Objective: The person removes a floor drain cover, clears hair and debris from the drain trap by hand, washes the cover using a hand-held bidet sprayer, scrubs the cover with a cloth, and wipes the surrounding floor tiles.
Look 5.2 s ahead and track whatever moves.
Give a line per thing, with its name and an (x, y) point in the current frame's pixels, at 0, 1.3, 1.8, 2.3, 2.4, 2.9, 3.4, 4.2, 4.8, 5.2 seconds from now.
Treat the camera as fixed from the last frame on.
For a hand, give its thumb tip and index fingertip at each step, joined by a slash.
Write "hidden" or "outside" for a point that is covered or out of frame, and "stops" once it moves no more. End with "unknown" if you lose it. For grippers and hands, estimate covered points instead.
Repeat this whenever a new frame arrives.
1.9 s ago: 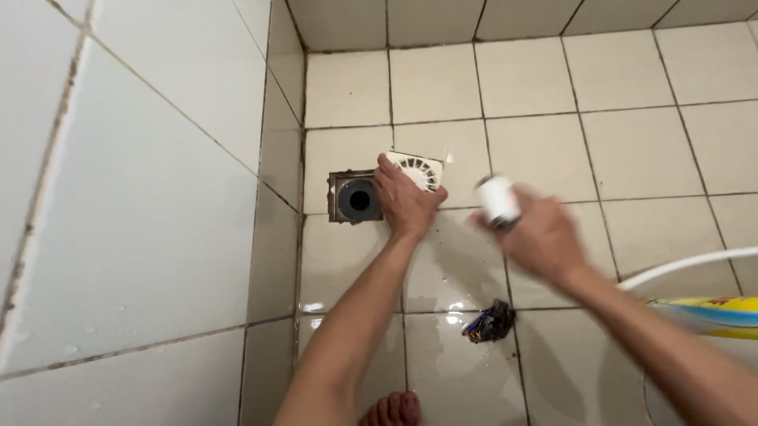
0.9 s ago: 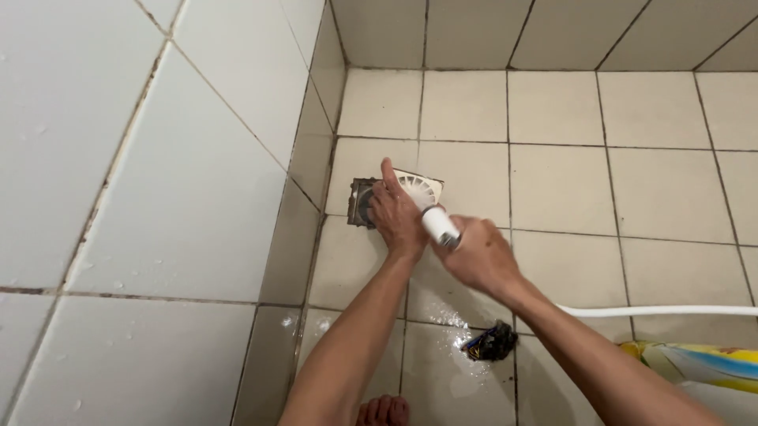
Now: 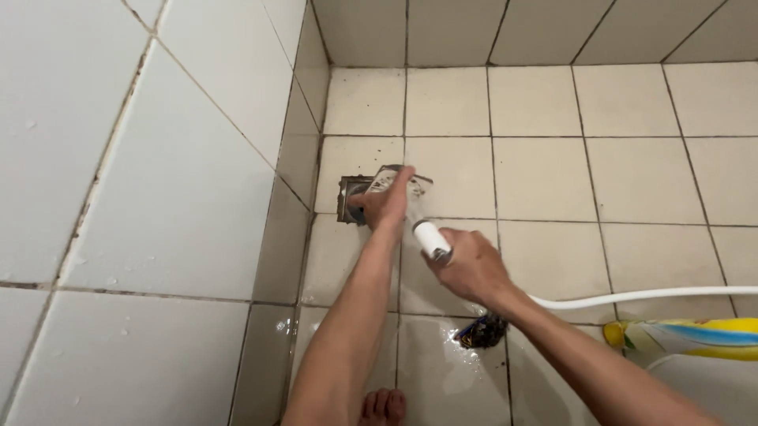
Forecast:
white square drain cover: (397, 186) (380, 196) (376, 198) (379, 205) (387, 205) (376, 197) (385, 202) (380, 203) (387, 208) (391, 204)
white hand-held bidet sprayer: (431, 240) (415, 258) (412, 255) (415, 239) (412, 243) (427, 236) (410, 236) (419, 225) (420, 212) (428, 211)
left hand: (413, 171)/(351, 201) (397, 177)/(339, 221) (392, 182)/(341, 221) (390, 178)/(382, 212) (394, 178)/(407, 203) (406, 191)/(345, 209) (409, 212)/(354, 193) (406, 218)/(361, 188) (413, 224)/(376, 190) (417, 226)/(375, 187)
right hand: (426, 251)/(435, 261) (429, 272)/(427, 268) (423, 266)/(425, 264) (423, 251)/(423, 249) (423, 253)/(423, 253) (423, 246)/(428, 247) (403, 246)/(418, 256) (413, 243)/(417, 243) (408, 232)/(420, 237) (416, 230)/(426, 234)

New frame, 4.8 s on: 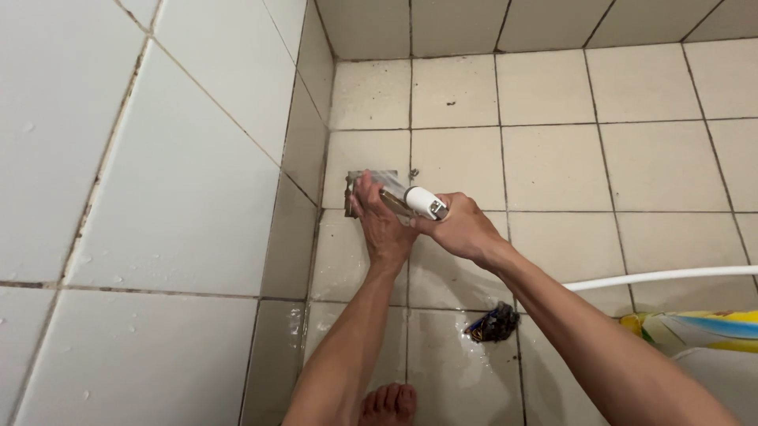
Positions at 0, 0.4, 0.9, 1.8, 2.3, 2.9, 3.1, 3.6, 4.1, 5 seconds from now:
white square drain cover: (393, 200) (397, 196) (391, 191) (382, 180) (382, 183) (386, 181) (384, 181) (402, 183) (397, 194) (411, 192)
white hand-held bidet sprayer: (425, 204) (434, 202) (438, 206) (494, 178) (423, 220) (432, 215) (440, 210) (456, 204) (459, 199) (452, 216)
left hand: (420, 215)/(381, 182) (424, 217)/(380, 179) (420, 201)/(367, 171) (352, 165)/(376, 163) (345, 171)/(349, 188) (344, 170)/(379, 163) (362, 161)/(373, 165) (428, 196)/(380, 154) (385, 165)/(399, 172) (388, 160)/(422, 177)
right hand: (414, 223)/(426, 229) (422, 221)/(432, 225) (430, 224)/(442, 229) (463, 182)/(487, 188) (401, 237)/(433, 239) (408, 231)/(440, 240) (418, 227)/(444, 233) (435, 224)/(443, 225) (435, 219)/(464, 225) (433, 236)/(447, 234)

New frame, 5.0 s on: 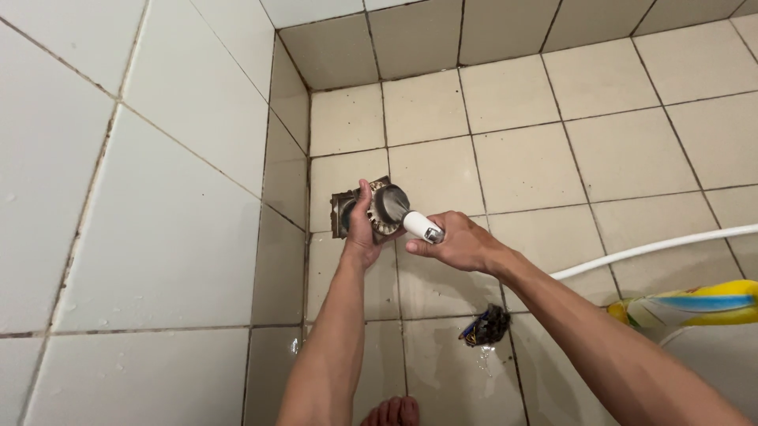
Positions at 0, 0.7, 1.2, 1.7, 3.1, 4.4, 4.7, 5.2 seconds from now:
white square drain cover: (386, 208) (390, 208) (350, 213) (355, 208) (401, 255) (436, 271) (440, 270) (427, 272)
white hand-held bidet sprayer: (423, 227) (427, 226) (648, 111) outside (724, 56) (620, 105) (550, 97) (443, 163)
yellow cleaner bottle: (689, 306) (689, 306) (689, 306) (689, 306) (689, 306) (689, 306) (689, 306) (540, 267)
left hand: (360, 181)/(395, 193) (362, 179)/(400, 193) (375, 221)/(324, 201) (382, 217)/(334, 191) (435, 280)/(383, 228) (461, 297)/(417, 247) (468, 297)/(422, 244) (473, 310)/(462, 274)
right hand: (406, 248)/(422, 244) (407, 248)/(426, 246) (611, 101)/(640, 110) (709, 83)/(720, 101) (661, 26)/(674, 43) (594, 87)/(614, 94) (533, 146)/(575, 114) (514, 288)/(521, 246)

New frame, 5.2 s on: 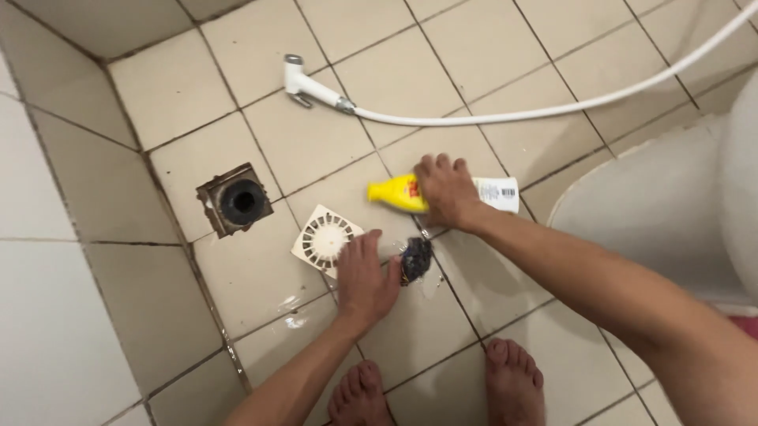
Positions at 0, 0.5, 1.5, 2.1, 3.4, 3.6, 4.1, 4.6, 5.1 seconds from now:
white square drain cover: (327, 241) (327, 241) (327, 241) (351, 229) (355, 218) (342, 227) (363, 216) (364, 224) (365, 213)
yellow cleaner bottle: (442, 194) (633, 333) outside hidden hidden hidden hidden hidden hidden
dark clump of hair and wrapper debris: (415, 259) (467, 274) (598, 358) stops
red scrubbing cloth: outside outside outside (498, 294) (314, 217) (309, 195) (354, 205) (358, 167) (386, 201)
left hand: (395, 259)/(372, 228) (472, 293)/(468, 275) (411, 267)/(401, 224) (383, 248)/(317, 220) (371, 243)/(326, 222) (378, 241)/(325, 217) (375, 250)/(345, 192) (387, 246)/(346, 200) (391, 231)/(336, 202)
right hand: (426, 218)/(418, 175) (590, 356)/(624, 303) (629, 411)/(641, 389) (514, 291)/(502, 257) (360, 254)/(341, 230) (343, 236)/(329, 210) (373, 250)/(353, 234) (363, 214)/(353, 189) (387, 237)/(378, 210)

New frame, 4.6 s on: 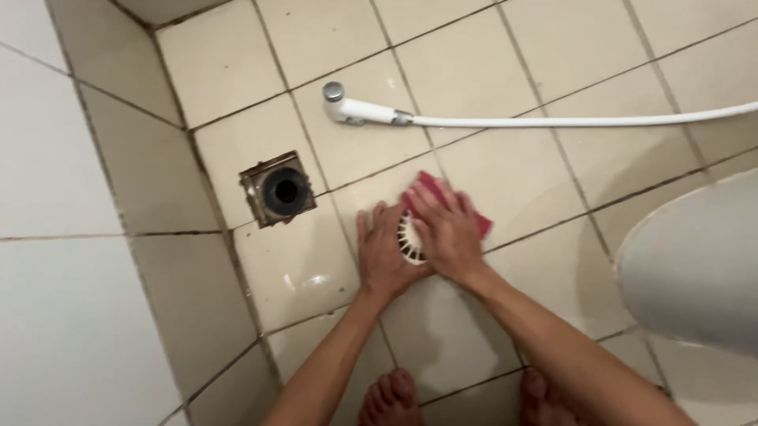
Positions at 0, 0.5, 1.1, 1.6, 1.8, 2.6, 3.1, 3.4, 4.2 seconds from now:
white square drain cover: (417, 237) (419, 226) (415, 221) (416, 217) (412, 208) (395, 235) (393, 229) stops
red scrubbing cloth: (445, 206) (467, 238) (466, 231) (464, 246) (500, 215) (436, 235) (410, 201) (406, 201) (417, 209)
left hand: (439, 263)/(399, 208) (446, 248)/(389, 211) (423, 261)/(400, 196) (416, 252)/(394, 202) (413, 239)/(394, 202) (418, 252)/(382, 203) (411, 243)/(385, 205) (409, 238)/(382, 203) (409, 237)/(377, 209)
right hand: (417, 227)/(410, 199) (441, 256)/(435, 225) (434, 251)/(428, 224) (442, 264)/(435, 239) (515, 229)/(509, 211) (446, 210)/(444, 204) (409, 206)/(413, 201) (411, 203)/(410, 194) (415, 215)/(423, 217)

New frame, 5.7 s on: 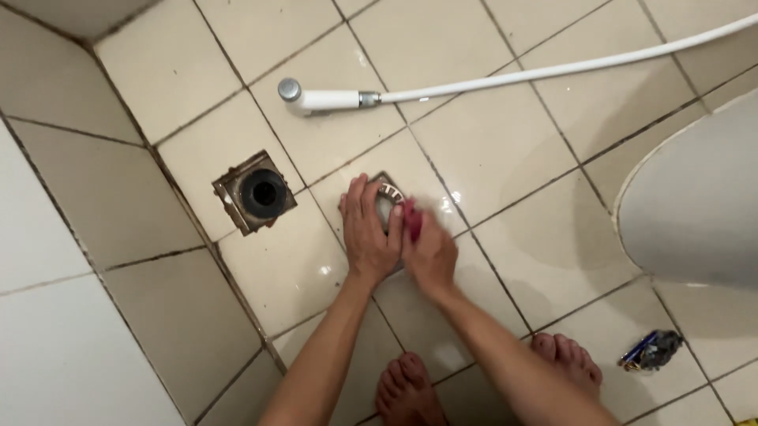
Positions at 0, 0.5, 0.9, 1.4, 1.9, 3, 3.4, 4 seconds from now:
white square drain cover: (386, 207) (387, 214) (383, 205) (383, 200) (397, 222) (397, 206) (397, 217) (397, 210)
red scrubbing cloth: (412, 220) (424, 208) (415, 213) (403, 181) (471, 243) (424, 219) (431, 256) (425, 213)
left hand: (397, 208)/(375, 181) (401, 215)/(361, 186) (397, 210)/(366, 184) (394, 206)/(362, 183) (392, 212)/(346, 212) (396, 206)/(375, 181) (389, 204)/(355, 197) (410, 218)/(386, 181)
right hand: (401, 219)/(411, 214) (415, 194)/(424, 182) (405, 205)/(411, 192) (401, 190)/(410, 185) (466, 221)/(474, 222) (419, 218)/(423, 207) (427, 256)/(431, 251) (419, 207)/(422, 203)

